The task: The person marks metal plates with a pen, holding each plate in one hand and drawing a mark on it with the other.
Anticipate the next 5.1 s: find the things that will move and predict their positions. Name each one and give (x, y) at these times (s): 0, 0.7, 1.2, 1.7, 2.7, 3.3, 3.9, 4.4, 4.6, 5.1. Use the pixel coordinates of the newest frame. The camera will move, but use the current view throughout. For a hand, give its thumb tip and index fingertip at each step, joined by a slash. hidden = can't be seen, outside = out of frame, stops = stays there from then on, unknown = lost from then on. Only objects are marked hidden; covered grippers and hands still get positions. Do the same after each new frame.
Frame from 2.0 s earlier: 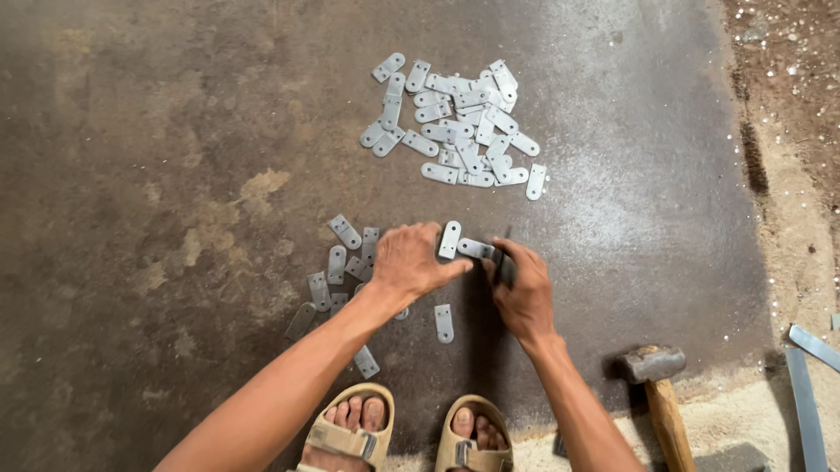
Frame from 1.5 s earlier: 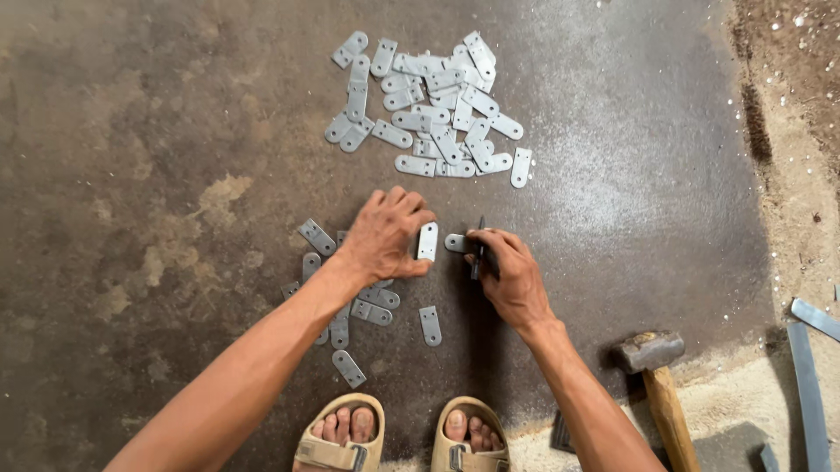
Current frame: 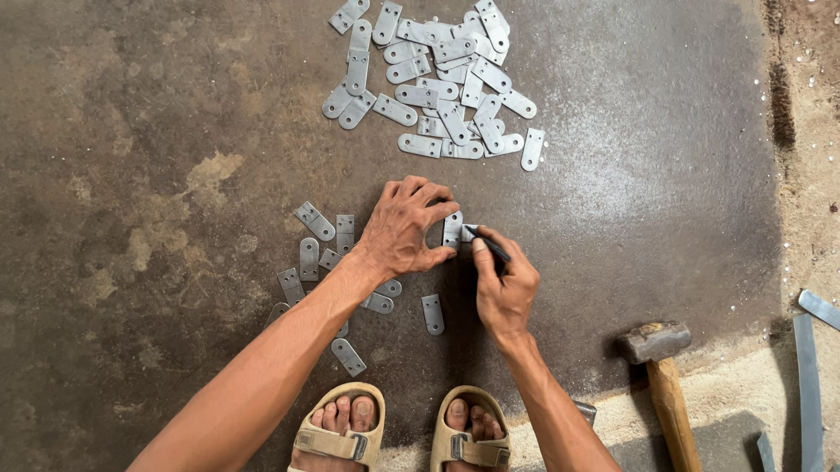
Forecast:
black pen: (488, 243) (449, 227) (476, 249) (481, 209) (448, 254) (533, 280) (491, 260) (482, 252) (479, 250) (467, 254)
metal plate with holes: (453, 229) (289, 207) stops
metal plate with holes: (433, 315) (433, 315) (433, 315) (413, 323) (425, 349) (441, 255) (445, 255) (444, 252) (443, 251) (398, 230)
metal plate with holes: (469, 233) (437, 229) (449, 251) (445, 254) (439, 264) (384, 294) stops
left hand: (448, 255)/(454, 209) (298, 232)/(276, 185) (421, 332)/(440, 302) (418, 330)/(416, 311) (414, 370)/(425, 328) (442, 272)/(427, 229) (440, 280)/(442, 233) (440, 279)/(441, 233) (440, 277)/(440, 233) (401, 252)/(385, 214)
right hand: (480, 244)/(484, 228) (435, 245)/(448, 210) (470, 264)/(469, 231) (459, 198)/(461, 181) (456, 271)/(438, 246) (520, 287)/(521, 266) (481, 261)/(479, 247) (473, 255)/(471, 242) (468, 253)/(465, 240) (458, 257)/(466, 237)

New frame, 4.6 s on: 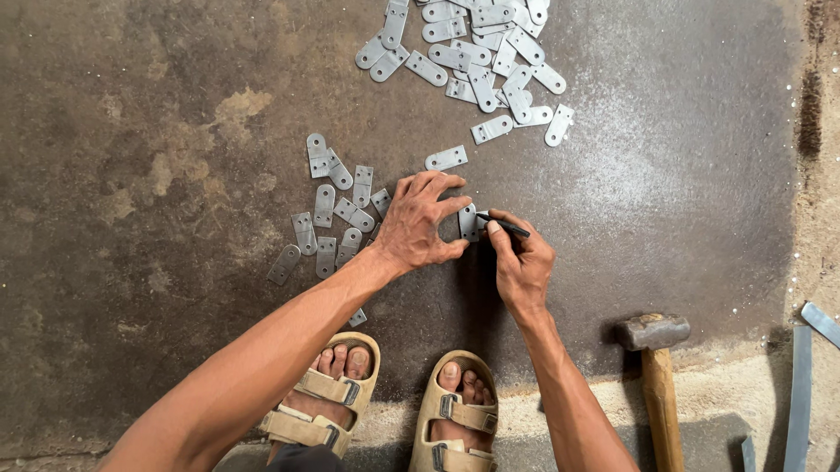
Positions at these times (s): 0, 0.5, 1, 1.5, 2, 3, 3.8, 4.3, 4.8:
black pen: (504, 224) (494, 225) (447, 177) (463, 200) (548, 200) (499, 205) (481, 197) (484, 179) (534, 193)
metal plate with holes: (467, 222) (427, 192) (370, 176) (399, 183) (470, 193) (469, 187) (406, 147) (414, 171) (474, 182)
metal plate with holes: (446, 159) (446, 159) (439, 189) (446, 196) (484, 201) (484, 201) (463, 200) (415, 242) (415, 242)
metal plate with holes: (492, 130) (492, 130) (492, 130) (492, 130) (492, 130) (492, 130) (492, 130) (475, 178) (487, 185)
left hand: (460, 247)/(467, 202) (428, 215)/(417, 174) (375, 200)/(354, 159) (398, 211)/(385, 164) (460, 215)/(475, 171) (456, 211)/(477, 171) (403, 172)/(397, 125) (411, 196)/(408, 149) (465, 206)/(478, 160)
right hand: (494, 226)/(492, 213) (485, 226)/(494, 209) (452, 195)/(440, 166) (448, 206)/(459, 173) (531, 206)/(532, 196) (488, 201)/(493, 189) (469, 200)/(475, 188) (477, 174)/(480, 152) (516, 188)/(519, 178)

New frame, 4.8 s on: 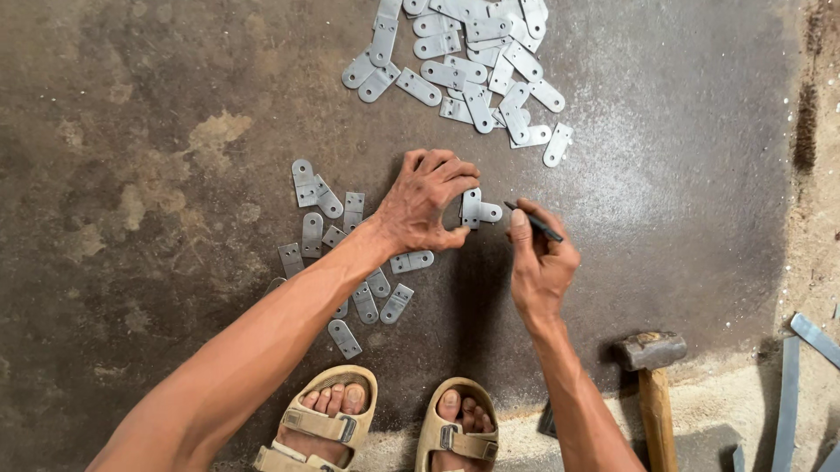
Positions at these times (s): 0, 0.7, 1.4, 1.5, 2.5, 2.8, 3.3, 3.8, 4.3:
black pen: (534, 222) (505, 220) (429, 238) (452, 199) (522, 226) (786, 303) (572, 244) (562, 203) (555, 208)
metal plate with holes: (471, 208) (470, 206) (380, 165) (370, 168) (442, 204) (470, 194) (473, 218) (512, 201) (501, 191)
left hand: (461, 232)/(474, 184) (459, 232)/(475, 188) (376, 194)/(367, 143) (368, 193)/(358, 146) (426, 205)/(453, 173) (460, 208)/(477, 169) (454, 235)/(488, 191) (501, 230)/(525, 165) (488, 220)/(508, 164)
right hand: (516, 218)/(518, 205) (493, 217)/(493, 205) (423, 238)/(428, 227) (441, 205)/(446, 213) (520, 217)/(519, 195) (766, 312)/(749, 286) (549, 247)/(566, 219) (520, 208)/(546, 183) (543, 207)/(541, 194)

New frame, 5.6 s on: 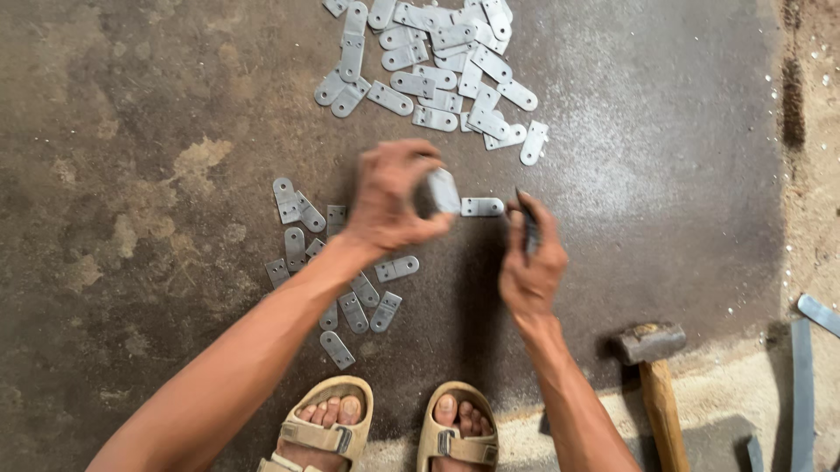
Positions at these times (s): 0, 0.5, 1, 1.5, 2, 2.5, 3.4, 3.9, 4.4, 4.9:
black pen: (526, 223) (497, 150) (424, 205) (467, 234) (528, 237) (494, 228) (468, 241) (487, 176) (478, 194) (548, 247)
metal plate with holes: (444, 191) (359, 210) (363, 207) (396, 216) (456, 220) (454, 213) (382, 207) (305, 301) (455, 459) (446, 235)
metal plate with holes: (490, 125) (482, 143) (417, 207) (457, 231) (473, 219) (473, 219) (439, 247) (363, 317) (363, 317) hidden
metal plate with holes: hidden hidden (472, 136) (472, 136) (472, 136) (472, 136) (472, 136) (472, 136) (467, 155) (472, 202)
left hand: (445, 215)/(436, 170) (363, 238)/(345, 189) (368, 234)/(350, 185) (393, 246)/(385, 195) (451, 245)/(460, 198) (449, 241)/(457, 193) (387, 232)/(369, 185) (315, 328)/(287, 280) outside/(436, 423) (446, 254)/(442, 202)
right hand: (512, 221)/(518, 202) (485, 155)/(497, 125) (426, 217)/(412, 191) (477, 255)/(455, 224) (517, 238)/(512, 229) (486, 228)/(487, 215) (463, 239)/(475, 224) (483, 178)/(482, 150) (470, 212)/(461, 188) (523, 244)/(529, 217)

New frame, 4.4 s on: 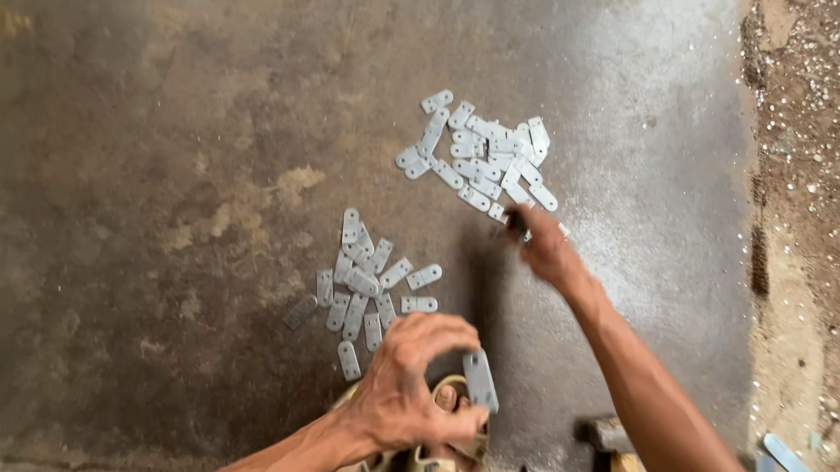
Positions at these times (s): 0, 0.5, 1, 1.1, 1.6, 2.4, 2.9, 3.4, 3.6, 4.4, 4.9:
black pen: (517, 223) (566, 272) (526, 233) (524, 231) (520, 239) (508, 223) (534, 220) (520, 228) (517, 225) (492, 188) (534, 227)
metal plate with holes: (480, 382) (486, 246) (491, 221) (490, 224) (490, 228) (462, 206) (488, 223) (488, 225) (486, 224) (435, 193) (484, 219)
metal plate with holes: (501, 214) (438, 249) stops
metal plate with holes: (474, 199) (474, 199) (474, 199) (474, 199) (474, 199) (510, 212) (452, 243) stops
metal plate with holes: hidden (482, 197) (482, 197) (482, 197) (482, 197) (482, 197) (482, 197) (482, 197) (482, 197) (482, 183) (510, 218)
left hand: (471, 415)/(468, 352) (482, 262)/(489, 220) (486, 243)/(494, 204) (484, 244)/(491, 206) (486, 248)/(493, 213) (461, 223)/(459, 187) (486, 246)/(488, 207) (485, 246)/(487, 207) (486, 245)/(487, 209) (438, 210)/(428, 176) (480, 238)/(484, 202)
right hand: (507, 236)/(505, 215) (547, 265)/(554, 246) (516, 232)/(517, 227) (515, 229)/(514, 224) (512, 237)/(511, 233) (510, 218)/(505, 203) (522, 225)/(526, 218) (511, 228)/(512, 225) (509, 226)/(510, 222) (485, 183)/(488, 165) (534, 235)/(532, 205)

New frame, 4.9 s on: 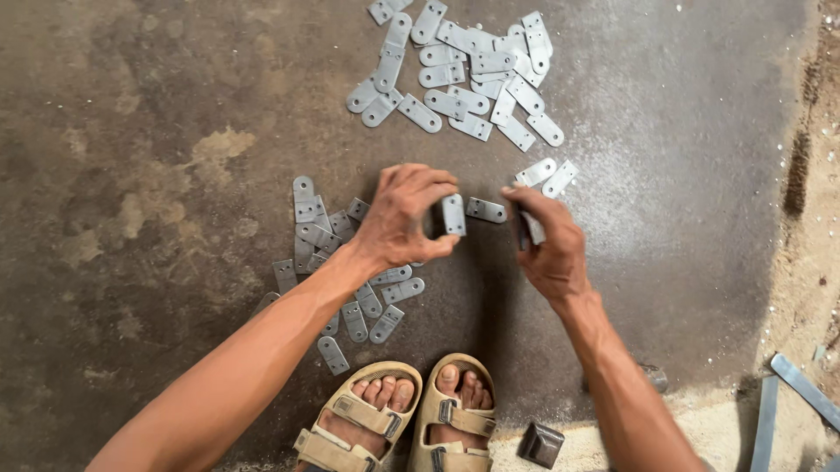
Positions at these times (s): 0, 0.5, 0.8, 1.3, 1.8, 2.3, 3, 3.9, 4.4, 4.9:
black pen: (517, 220) (489, 212) (551, 221) (520, 215) (513, 214) (475, 228) (537, 173) (543, 214) (525, 216) (521, 214)
metal plate with holes: (453, 215) (455, 203) (482, 208) (478, 206) (477, 206) (434, 166) (435, 194) (486, 204) stops
metal plate with holes: (486, 210) (473, 207) (495, 207) (495, 207) (495, 207) (431, 231) (422, 239) hidden hidden hidden
metal plate with holes: (534, 173) (534, 173) (534, 173) (534, 173) (534, 173) (534, 173) (524, 189) (503, 206) stops
left hand: (449, 239)/(451, 192) (450, 225)/(462, 181) (483, 231)/(487, 184) (471, 230)/(483, 183) (471, 233)/(481, 187) (435, 191)/(427, 140) (434, 218)/(432, 171) (482, 227)/(492, 182) stops
right hand: (518, 227)/(513, 195) (497, 224)/(486, 194) (531, 219)/(541, 203) (509, 213)/(512, 202) (502, 213)/(503, 205) (460, 242)/(464, 221) (532, 199)/(530, 181) (527, 212)/(532, 200) (513, 216)/(517, 205) (511, 213)/(513, 203)

